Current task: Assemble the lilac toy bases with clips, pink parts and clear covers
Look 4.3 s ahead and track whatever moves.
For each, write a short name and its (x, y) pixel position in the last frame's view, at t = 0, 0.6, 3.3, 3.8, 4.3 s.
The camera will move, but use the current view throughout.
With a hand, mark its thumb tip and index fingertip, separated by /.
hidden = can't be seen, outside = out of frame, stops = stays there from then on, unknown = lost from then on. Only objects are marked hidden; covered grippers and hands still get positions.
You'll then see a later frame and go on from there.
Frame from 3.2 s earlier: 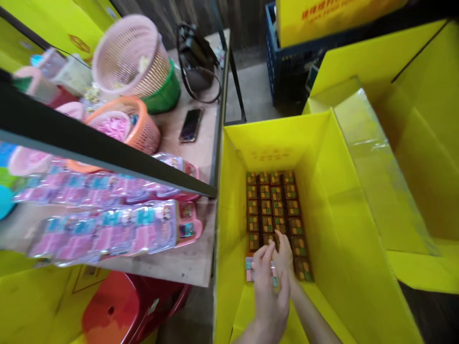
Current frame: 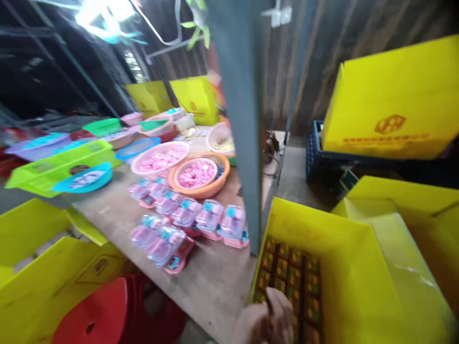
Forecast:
pink and lilac toy with clear cover: (148, 234) (141, 263) hidden hidden hidden
pink and lilac toy with clear cover: (171, 248) (165, 278) hidden hidden hidden
pink and lilac toy with clear cover: (210, 218) (210, 218) hidden (188, 275) outside
pink and lilac toy with clear cover: (234, 225) (234, 225) (228, 226) (211, 285) outside
left hand: (261, 316)/(260, 296) (138, 250)/(148, 238) unknown
right hand: (266, 312)/(269, 294) (167, 294)/(176, 250) (218, 220)/(221, 206) (199, 305)/(193, 265) outside/(315, 330)

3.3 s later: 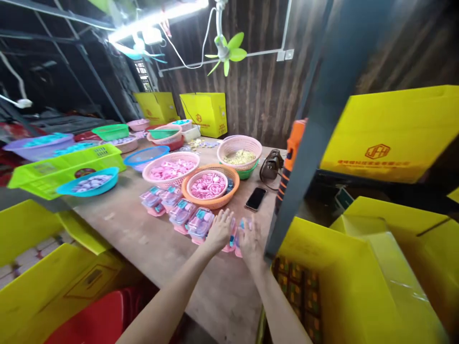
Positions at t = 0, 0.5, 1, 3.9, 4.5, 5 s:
pink and lilac toy with clear cover: hidden (202, 285) outside hidden outside outside
pink and lilac toy with clear cover: (243, 236) (230, 294) outside hidden hidden outside
pink and lilac toy with clear cover: (183, 216) (183, 216) (183, 216) (175, 273) (289, 316) (268, 314)
pink and lilac toy with clear cover: (201, 226) (201, 226) (201, 226) (216, 289) (316, 331) (286, 326)
right hand: (241, 230)/(242, 216) (229, 309)/(217, 272) outside/(337, 332) (217, 308)/(222, 264) (315, 325)/(326, 322) (282, 323)/(290, 316)

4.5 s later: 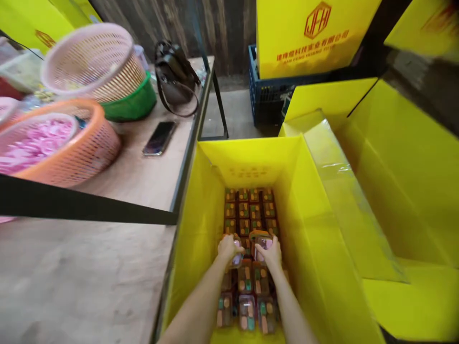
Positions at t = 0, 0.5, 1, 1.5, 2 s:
pink and lilac toy with clear cover: (235, 250) (227, 249) (225, 250) hidden hidden
pink and lilac toy with clear cover: (261, 247) (245, 248) (246, 251) hidden hidden
left hand: (243, 250)/(236, 239) (233, 249)/(232, 242) (241, 239)/(237, 230) outside outside
right hand: (259, 243)/(270, 234) (240, 249)/(247, 239) (253, 243)/(257, 243) outside outside

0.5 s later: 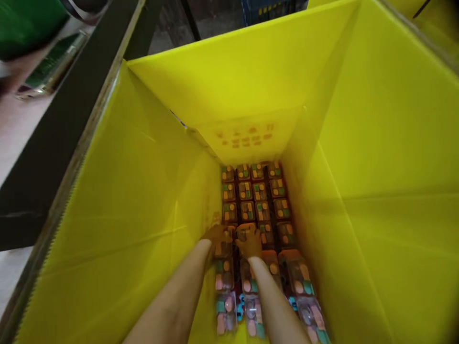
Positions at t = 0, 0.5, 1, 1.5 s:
pink and lilac toy with clear cover: (224, 241) (212, 252) hidden hidden
pink and lilac toy with clear cover: (247, 238) (245, 248) hidden hidden
left hand: (230, 241)/(230, 231) (235, 235)/(229, 220) unknown
right hand: (240, 241)/(249, 227) (255, 238)/(262, 236) unknown

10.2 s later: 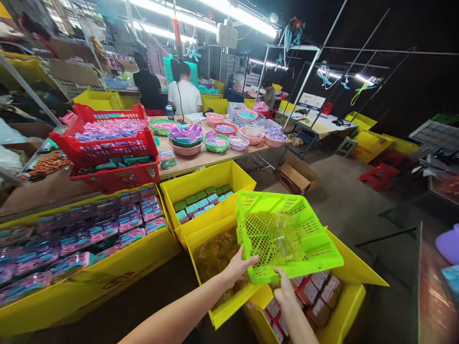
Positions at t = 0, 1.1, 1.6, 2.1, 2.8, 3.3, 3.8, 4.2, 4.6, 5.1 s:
lime green rectangular basket: (283, 235) (276, 228) (264, 220) (272, 219) (268, 221) stops
left hand: (255, 256)/(249, 245) (228, 207)/(229, 217) (226, 209)/(226, 211) (219, 202)/(222, 208) (221, 199)/(224, 207) (226, 220)/(223, 221) (224, 254)/(229, 244) (230, 254)/(229, 255) (221, 263)/(226, 254) (227, 235)/(232, 224)

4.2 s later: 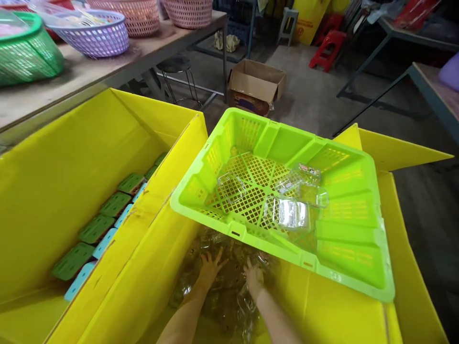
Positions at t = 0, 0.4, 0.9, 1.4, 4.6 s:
clear plastic cover: hidden hidden (188, 331) (254, 195) hidden
clear plastic cover: hidden hidden (267, 337) (252, 153) hidden
left hand: (230, 267)/(229, 264) (224, 294)/(224, 265) outside/(187, 286) (266, 198)/(247, 169) (265, 187)/(248, 173)
right hand: (240, 272)/(241, 268) (244, 280)/(243, 274) outside/(267, 310) (263, 148)/(269, 142) (290, 171)/(292, 157)

